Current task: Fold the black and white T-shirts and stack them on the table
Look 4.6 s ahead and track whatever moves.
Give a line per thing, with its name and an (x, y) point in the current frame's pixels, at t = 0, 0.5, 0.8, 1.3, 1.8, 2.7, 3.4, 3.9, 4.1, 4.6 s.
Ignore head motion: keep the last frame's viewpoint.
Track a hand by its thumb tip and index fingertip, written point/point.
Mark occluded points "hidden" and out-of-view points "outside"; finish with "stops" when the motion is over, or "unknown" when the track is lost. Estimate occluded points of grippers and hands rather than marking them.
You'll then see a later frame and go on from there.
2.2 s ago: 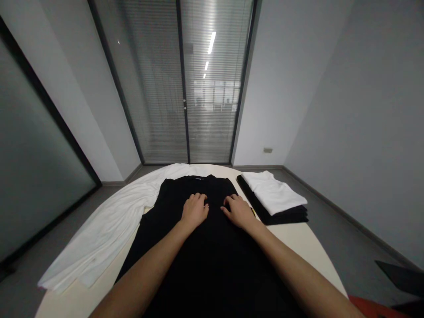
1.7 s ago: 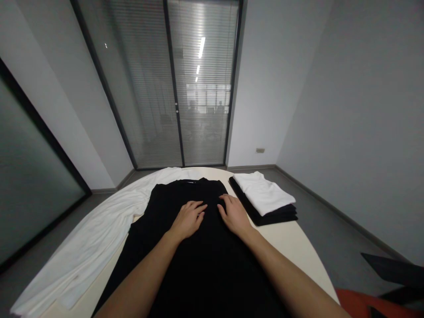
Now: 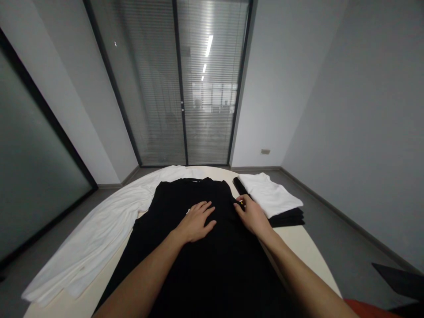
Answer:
black T-shirt with yellow and white print: (199, 247) (192, 248) (192, 249) (189, 251) (188, 252) (190, 250) (187, 245) stops
left hand: (215, 222)/(217, 209) (212, 214)/(216, 204) (215, 218)/(217, 211) (209, 213)/(213, 204) (207, 214)/(212, 204) (207, 211)/(209, 206) (206, 211)/(210, 205) (205, 208)/(207, 203) (204, 209)/(207, 203) (201, 208)/(204, 198)
right hand: (236, 204)/(236, 201) (222, 239)/(225, 230) (222, 243)/(228, 245) (224, 293)/(238, 279) outside/(223, 302) (218, 217)/(214, 215) (219, 182)/(217, 181) (210, 177)/(209, 176) (211, 179)/(211, 179) (212, 181)/(214, 182)

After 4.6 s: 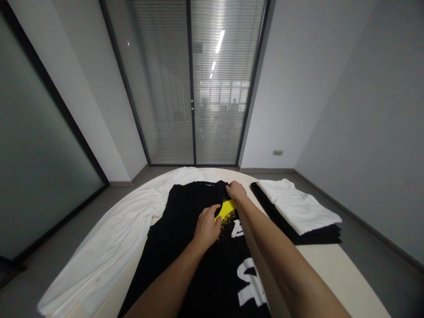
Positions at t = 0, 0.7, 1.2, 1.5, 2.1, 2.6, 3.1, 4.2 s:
black T-shirt with yellow and white print: (202, 254) (198, 252) (198, 250) (196, 243) (199, 238) (197, 254) (197, 259) (197, 261)
left hand: (219, 217)/(221, 206) (180, 196)/(177, 190) (175, 191)/(173, 194) (174, 181)/(173, 181) (195, 191)/(196, 185) outside outside outside
right hand: (227, 186)/(229, 187) (228, 193)/(228, 189) (226, 194)/(223, 186) (226, 189)/(223, 178) (224, 190)/(227, 181) (234, 216)/(229, 208) (238, 224)/(232, 217) (238, 223)/(234, 217)

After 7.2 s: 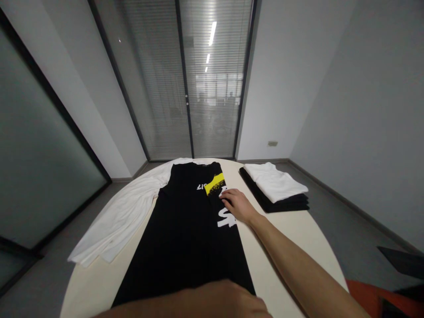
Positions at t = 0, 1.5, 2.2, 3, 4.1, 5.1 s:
black T-shirt with yellow and white print: (191, 226) (193, 227) (192, 230) (188, 228) (197, 226) (199, 229)
right hand: (223, 200)/(219, 199) (207, 189)/(206, 187) (206, 192)/(204, 188) (172, 184)/(177, 178) (196, 194)/(194, 192) outside

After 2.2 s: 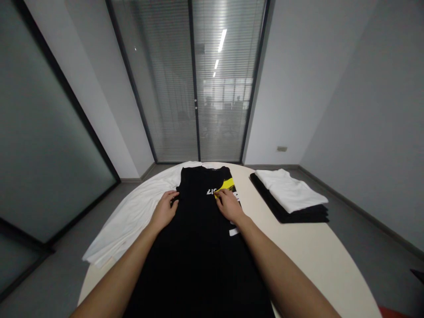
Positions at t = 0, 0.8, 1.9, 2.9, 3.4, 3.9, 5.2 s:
black T-shirt with yellow and white print: (202, 237) (198, 235) (209, 233) (211, 237) (211, 238) (213, 238) (218, 237)
left hand: (177, 200)/(180, 194) (179, 204)/(179, 206) (190, 227)/(189, 223) (190, 230)/(184, 233) (193, 221)/(186, 226) (207, 218)/(200, 224) (208, 239)/(217, 226)
right hand: (217, 198)/(214, 194) (183, 188)/(187, 182) (207, 199)/(205, 198) outside outside (186, 311)/(176, 291) (228, 313)/(214, 297)

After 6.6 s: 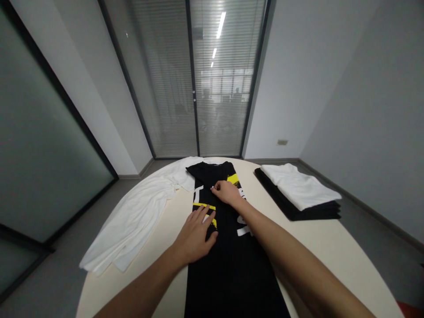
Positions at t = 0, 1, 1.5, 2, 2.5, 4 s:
black T-shirt with yellow and white print: (222, 234) (225, 234) (227, 233) (234, 240) (237, 244) (226, 228)
left hand: (215, 234)/(216, 213) (229, 305)/(243, 277) (241, 308)/(249, 307) outside (255, 282)/(257, 280) (205, 215)/(207, 199)
right hand: (212, 188)/(216, 190) (222, 192)/(218, 189) (222, 192)/(218, 188) (224, 197)/(220, 195) (219, 203)/(219, 198) (204, 169)/(203, 163)

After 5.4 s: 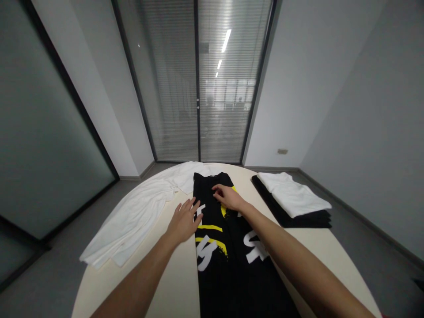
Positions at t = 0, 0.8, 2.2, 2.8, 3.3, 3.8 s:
left hand: (201, 214)/(200, 202) (202, 216)/(202, 203) (199, 213)/(197, 201) (197, 211)/(196, 203) (197, 231)/(195, 226) (193, 226)/(190, 233)
right hand: (214, 197)/(211, 191) (212, 201)/(215, 201) (226, 192)/(223, 189) (237, 197)/(238, 195) (255, 231)/(263, 234) (247, 228)/(255, 230)

